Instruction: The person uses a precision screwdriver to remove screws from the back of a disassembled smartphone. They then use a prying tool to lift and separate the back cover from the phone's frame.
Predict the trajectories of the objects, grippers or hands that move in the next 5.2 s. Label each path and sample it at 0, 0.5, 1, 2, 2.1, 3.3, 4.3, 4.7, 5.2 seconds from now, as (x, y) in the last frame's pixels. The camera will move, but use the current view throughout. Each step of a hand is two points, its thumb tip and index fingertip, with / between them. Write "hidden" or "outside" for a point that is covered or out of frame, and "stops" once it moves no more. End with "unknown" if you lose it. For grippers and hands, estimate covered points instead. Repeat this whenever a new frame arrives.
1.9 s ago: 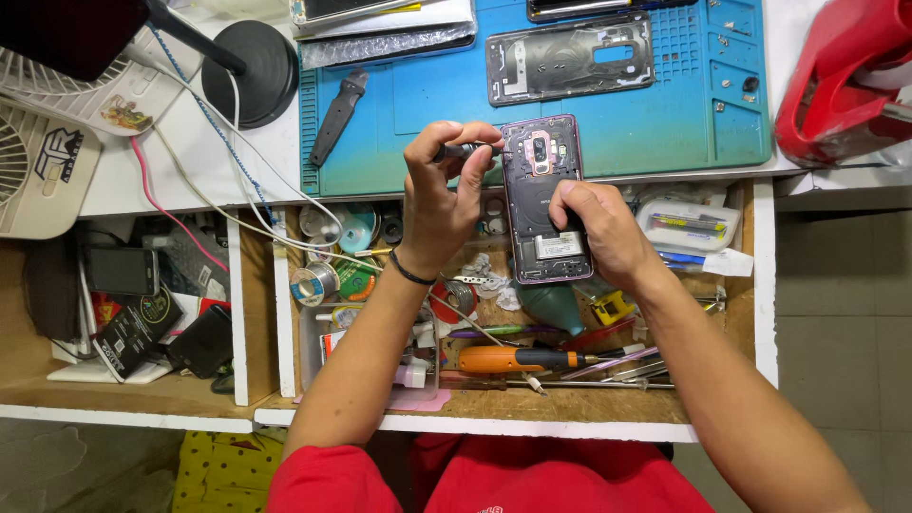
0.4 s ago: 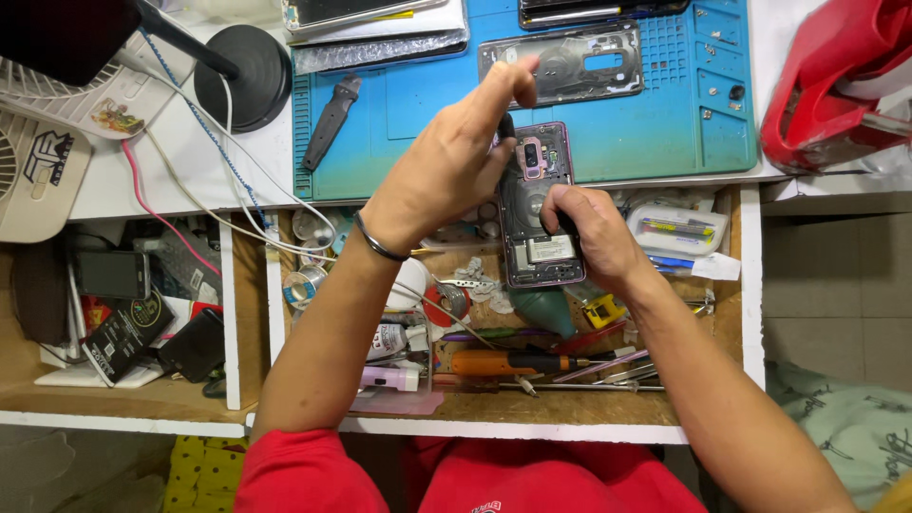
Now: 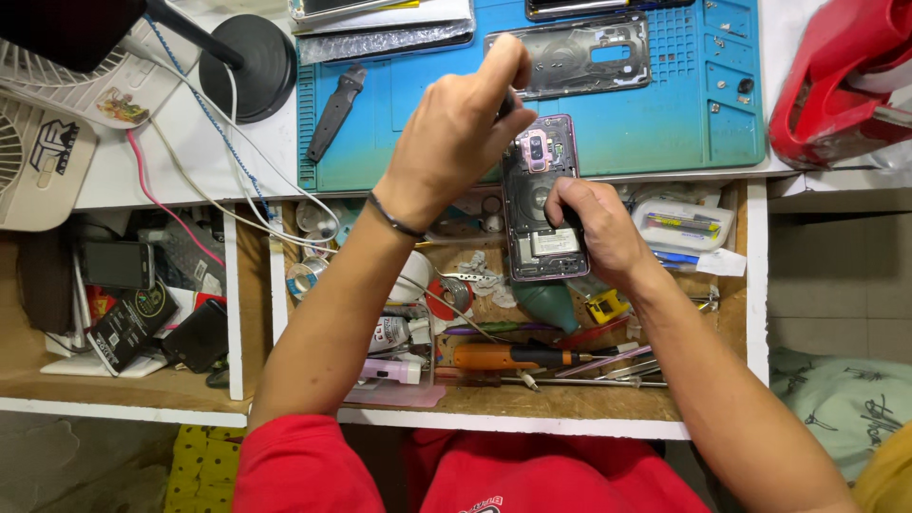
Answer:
black precision screwdriver: (507, 108) (522, 118) (502, 100) (512, 115) (512, 114) (492, 153) (497, 107) (497, 109) (511, 89)
left hand: (526, 121)/(515, 85) (530, 130)/(543, 86) (535, 109)/(503, 74) (517, 171)/(514, 88) (515, 167)/(524, 89) (510, 160)/(490, 114) (516, 105)/(513, 57) (517, 106)/(517, 58) (549, 89)/(507, 60)
right hand: (558, 181)/(558, 222) (559, 185)/(560, 223) (558, 183)/(558, 220) (560, 182)/(559, 222) (560, 182)/(559, 222) (546, 187)/(545, 224) stops

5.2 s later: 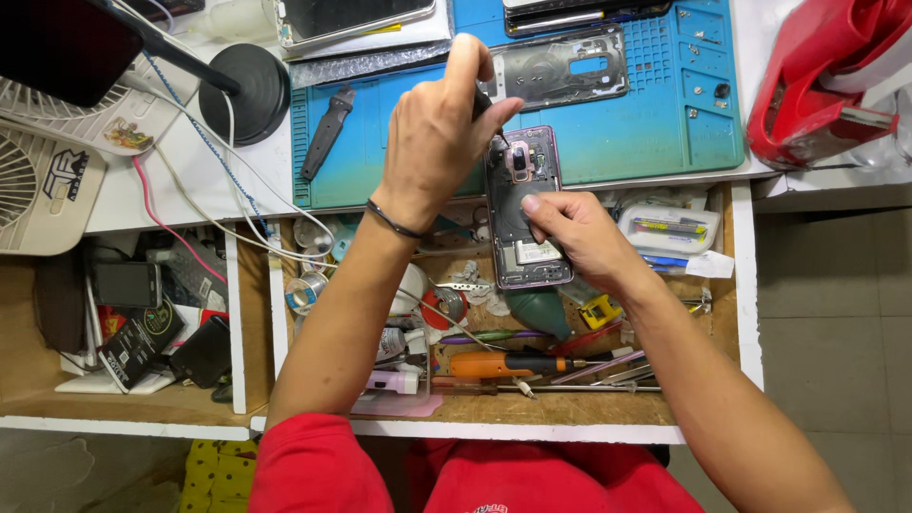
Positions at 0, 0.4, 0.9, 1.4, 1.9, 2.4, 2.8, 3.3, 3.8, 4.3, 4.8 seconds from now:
black precision screwdriver: (486, 108) (496, 125) (500, 118) (453, 115) (506, 144) (519, 150) (519, 152) (518, 157) (498, 114) (508, 76) (442, 220)
left hand: (524, 106)/(479, 81) (488, 146)/(509, 105) (517, 153)/(505, 93) (470, 122)/(447, 92) (501, 145)/(490, 142) (502, 139)/(498, 150) (498, 139)/(499, 149) (496, 141)/(497, 149) (498, 128)/(487, 122) (486, 73)/(479, 79) (484, 217)/(459, 246)
right hand: (525, 201)/(547, 239) (522, 203)/(546, 240) (525, 201)/(548, 239) (529, 196)/(516, 231) (524, 200)/(512, 234) (524, 200)/(515, 235) (524, 203)/(513, 237) (523, 204)/(514, 236) (527, 199)/(517, 234) (529, 199)/(517, 233) (527, 205)/(534, 245)

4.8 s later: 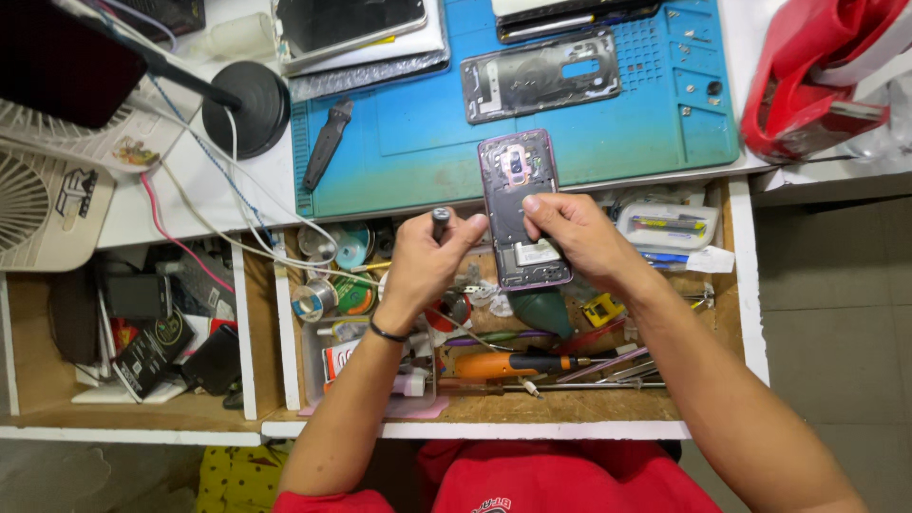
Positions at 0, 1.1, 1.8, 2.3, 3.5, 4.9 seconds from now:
black precision screwdriver: (440, 224) (449, 239) (465, 241) (361, 201) (375, 187) (377, 217)
left hand: (481, 219)/(458, 248) (496, 240)/(455, 261) (506, 239)/(463, 262) (364, 203)/(356, 182) (387, 191)/(355, 169) (399, 225)/(352, 183)
right hand: (523, 205)/(531, 244) (524, 75)/(523, 77) (526, 218)/(513, 171) (532, 228)/(517, 244) (532, 221)/(517, 243) (539, 219)/(518, 226)

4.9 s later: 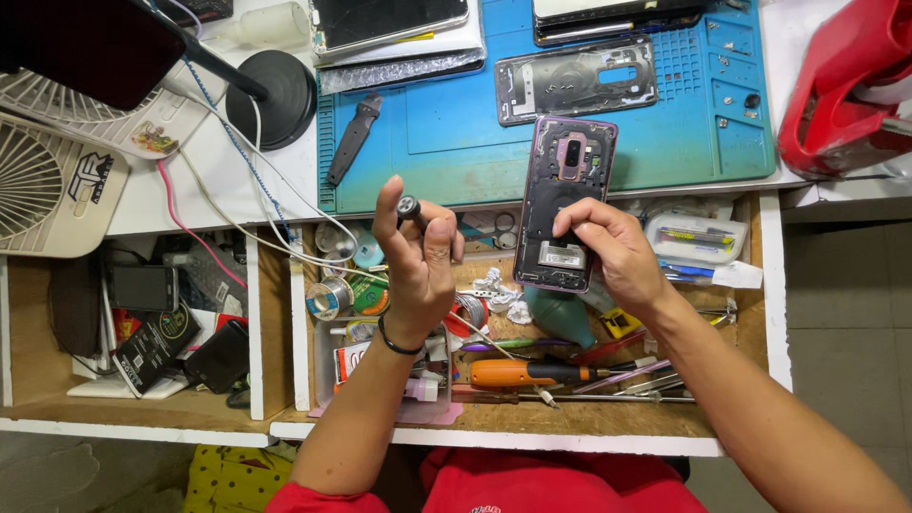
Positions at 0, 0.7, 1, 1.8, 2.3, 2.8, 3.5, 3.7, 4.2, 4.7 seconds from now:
black precision screwdriver: (413, 215) (458, 234) (453, 234) (409, 164) (486, 192) (499, 198) (523, 168) (527, 179) (515, 177) (538, 199)
left hand: (433, 224)/(392, 179) (509, 234)/(469, 252) (504, 230)/(465, 252) (404, 150)/(395, 138) (505, 198)/(480, 159) (515, 202)/(499, 166) (552, 177)/(544, 140) (562, 180)/(538, 151) (533, 189)/(526, 161) (548, 195)/(567, 177)
right hand: (573, 226)/(550, 232) (687, 205)/(605, 147) (694, 203)/(592, 147) (568, 225)/(555, 210) (560, 230)/(547, 227) (562, 226)/(549, 223) (563, 224)/(553, 220) stops

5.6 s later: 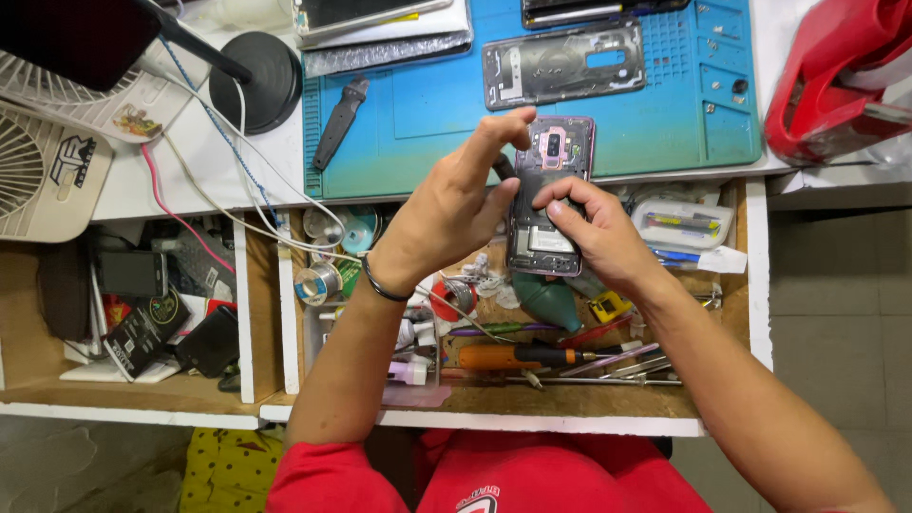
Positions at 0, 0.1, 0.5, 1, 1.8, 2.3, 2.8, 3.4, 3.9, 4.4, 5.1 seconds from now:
black precision screwdriver: (503, 167) (510, 174) (513, 175) (504, 164) (499, 168) (486, 165) (496, 160) (496, 163) (469, 140) (517, 184) (499, 103)
left hand: (516, 178)/(525, 146) (513, 180)/(540, 151) (525, 181)/(537, 161) (523, 166)/(514, 153) (521, 177)/(510, 156) (524, 162)/(489, 150) (517, 172)/(506, 143) (513, 183)/(515, 144) (492, 143)/(492, 112) (509, 195)/(502, 189) (504, 114)/(511, 106)

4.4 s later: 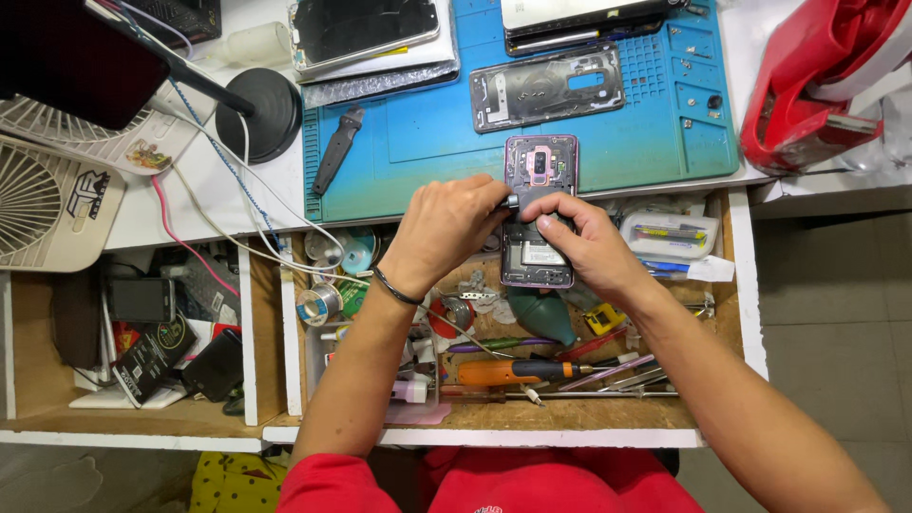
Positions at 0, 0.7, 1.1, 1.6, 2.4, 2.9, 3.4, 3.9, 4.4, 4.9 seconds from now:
black precision screwdriver: (506, 202) (485, 128) (481, 90) (408, 157) (488, 216) (479, 209) (493, 224) (494, 215) (486, 213) (486, 215)
left hand: (499, 213)/(492, 207) (490, 138)/(497, 130) (489, 95)/(478, 104) (426, 167)/(401, 124) (506, 219)/(497, 190) (494, 211)/(485, 180) (518, 224)/(520, 200) (511, 223)/(511, 193) (512, 217)/(498, 198) (515, 235)/(542, 208)
right hand: (543, 217)/(529, 214) (542, 219)/(528, 216) (538, 223)/(524, 223) (560, 218)/(527, 213) (559, 216)/(525, 196) (583, 189)/(522, 189) (583, 191)/(523, 188) (582, 192)/(526, 175) (576, 194)/(528, 175) (574, 193)/(530, 175)

